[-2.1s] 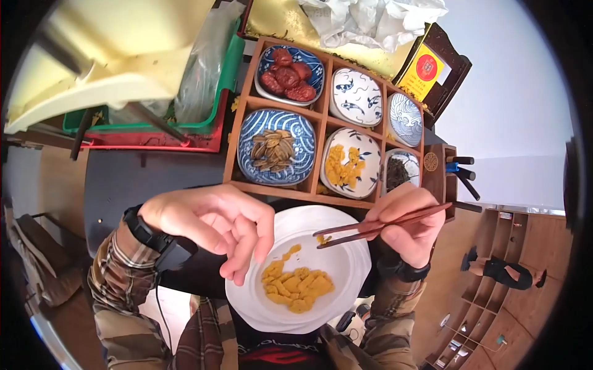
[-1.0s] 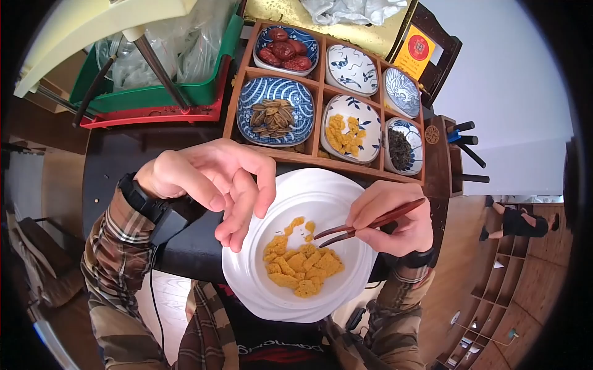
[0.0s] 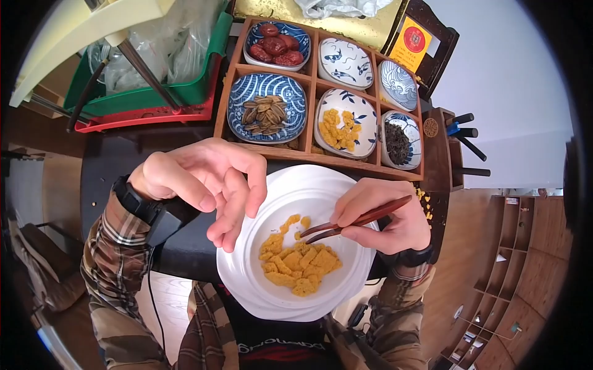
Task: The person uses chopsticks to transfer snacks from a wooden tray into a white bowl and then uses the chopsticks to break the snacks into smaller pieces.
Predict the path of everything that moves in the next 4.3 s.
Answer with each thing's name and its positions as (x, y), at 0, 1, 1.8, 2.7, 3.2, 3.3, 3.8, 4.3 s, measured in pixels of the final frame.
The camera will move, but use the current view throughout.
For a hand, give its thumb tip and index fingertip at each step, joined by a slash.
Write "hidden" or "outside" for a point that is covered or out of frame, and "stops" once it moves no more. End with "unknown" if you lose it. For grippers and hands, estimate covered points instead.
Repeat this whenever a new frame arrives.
reddish-brown wooden chopstick tongs: (358, 220) (354, 216) (362, 207) (387, 190) (406, 113) (404, 115) (393, 130) (387, 131)
left hand: (204, 213)/(244, 212) (206, 213)/(245, 213) (203, 216)/(244, 214) (199, 214)/(245, 213) (194, 222)/(246, 214) (192, 220)/(246, 214) (197, 219)/(246, 214) unknown
right hand: (346, 233)/(344, 222) (341, 232)/(340, 217) (351, 216)/(353, 204) (387, 193)/(395, 180) (402, 114)/(401, 98) (400, 115)/(399, 98) (388, 130)/(386, 118) (384, 134)/(382, 120)

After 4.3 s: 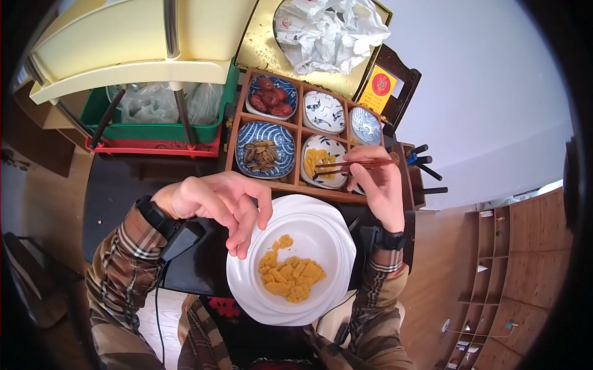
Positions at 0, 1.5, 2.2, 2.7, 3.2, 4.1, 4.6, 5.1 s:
reddish-brown wooden chopstick tongs: (355, 166) (370, 160) (340, 217) (321, 233) (322, 233) (315, 233) (361, 178) (368, 157)
right hand: (353, 168)/(352, 158) (375, 158)/(372, 151) (343, 221)/(342, 213) (321, 251)/(317, 239) (323, 250)/(316, 241) (321, 242)/(314, 248) (379, 198)/(373, 186) (365, 156)/(364, 147)

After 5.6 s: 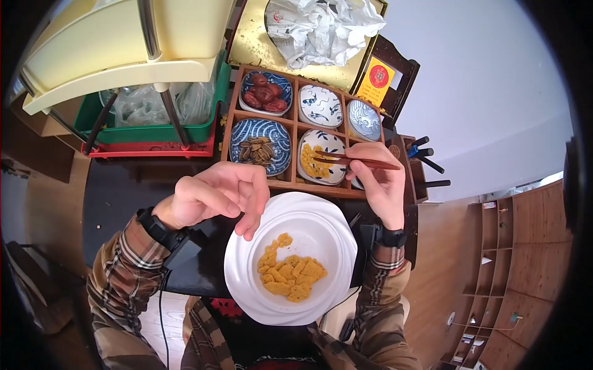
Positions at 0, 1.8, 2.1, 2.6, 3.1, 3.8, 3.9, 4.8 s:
reddish-brown wooden chopstick tongs: (357, 161) (357, 160) (372, 154) (369, 152) (367, 138) (368, 153) (368, 153) (376, 156)
right hand: (353, 163)/(350, 153) (358, 161)/(354, 152) (371, 152)/(378, 136) (373, 150)/(379, 136) (376, 146)/(385, 131) (360, 158)/(376, 137) (359, 160)/(373, 138) (364, 156)/(371, 148)

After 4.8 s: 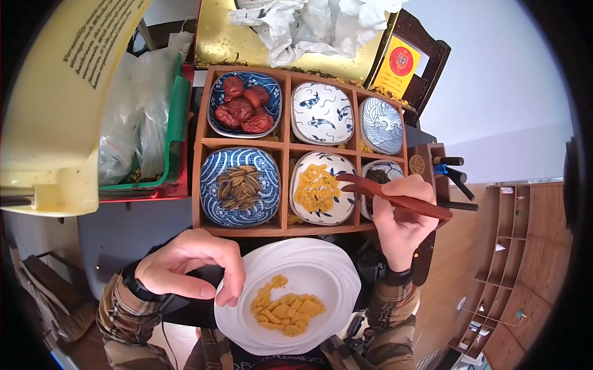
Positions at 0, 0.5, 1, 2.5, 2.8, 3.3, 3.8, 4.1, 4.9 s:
reddish-brown wooden chopstick tongs: (394, 198) (382, 208) (365, 205) (327, 291) (330, 282) (327, 285) (324, 285) (329, 285) (324, 296)
right hand: (377, 193)/(387, 188) (361, 204)/(371, 198) (346, 206)/(353, 196) (315, 301)/(307, 291) (318, 292)/(313, 283) (317, 296)/(310, 288) (313, 296)/(308, 287) (317, 297)/(310, 289) (314, 315)/(307, 305)

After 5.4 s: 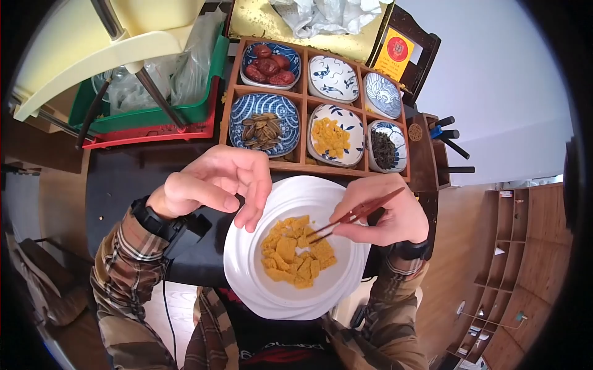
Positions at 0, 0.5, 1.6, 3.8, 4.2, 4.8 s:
reddish-brown wooden chopstick tongs: (357, 214) (353, 197) (406, 154) (364, 196) (407, 133) (398, 126)
yellow snack chip: (307, 235) (313, 237) (342, 168) hidden hidden hidden
square yellow snack chip: hidden (323, 248) (323, 248) (320, 244) (355, 126) (349, 117)
right hand: (338, 234)/(337, 225) (337, 211)/(340, 201) (419, 138)/(406, 144) (361, 189)/(359, 197) (424, 122)/(407, 128) (410, 115)/(399, 120)

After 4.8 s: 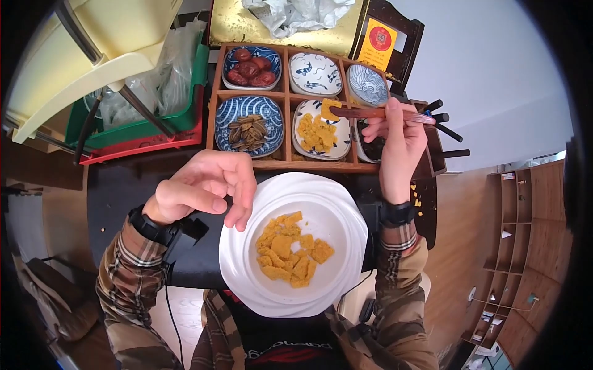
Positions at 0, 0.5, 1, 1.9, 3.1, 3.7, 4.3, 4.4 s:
reddish-brown wooden chopstick tongs: (382, 114) (379, 116) (347, 195) (337, 199) (383, 133) (378, 123) (349, 199) (334, 212)
square yellow snack chip: (331, 110) (315, 121) stops
yellow snack chip: (307, 241) (307, 241) (307, 241) (306, 244) (326, 139) stops
left hand: (220, 214)/(239, 202) (216, 213)/(244, 201) (215, 213)/(244, 201) (222, 213)/(240, 202) (219, 214)/(240, 203) (220, 216)/(242, 205) (235, 212)/(245, 203) (234, 213)/(245, 203)
right hand: (392, 101)/(382, 108) (391, 103)/(382, 110) (334, 197)/(339, 197) (324, 206)/(328, 204) (397, 117)/(383, 124) (388, 109)/(377, 116) (341, 200)/(340, 195) (326, 218)/(324, 211)

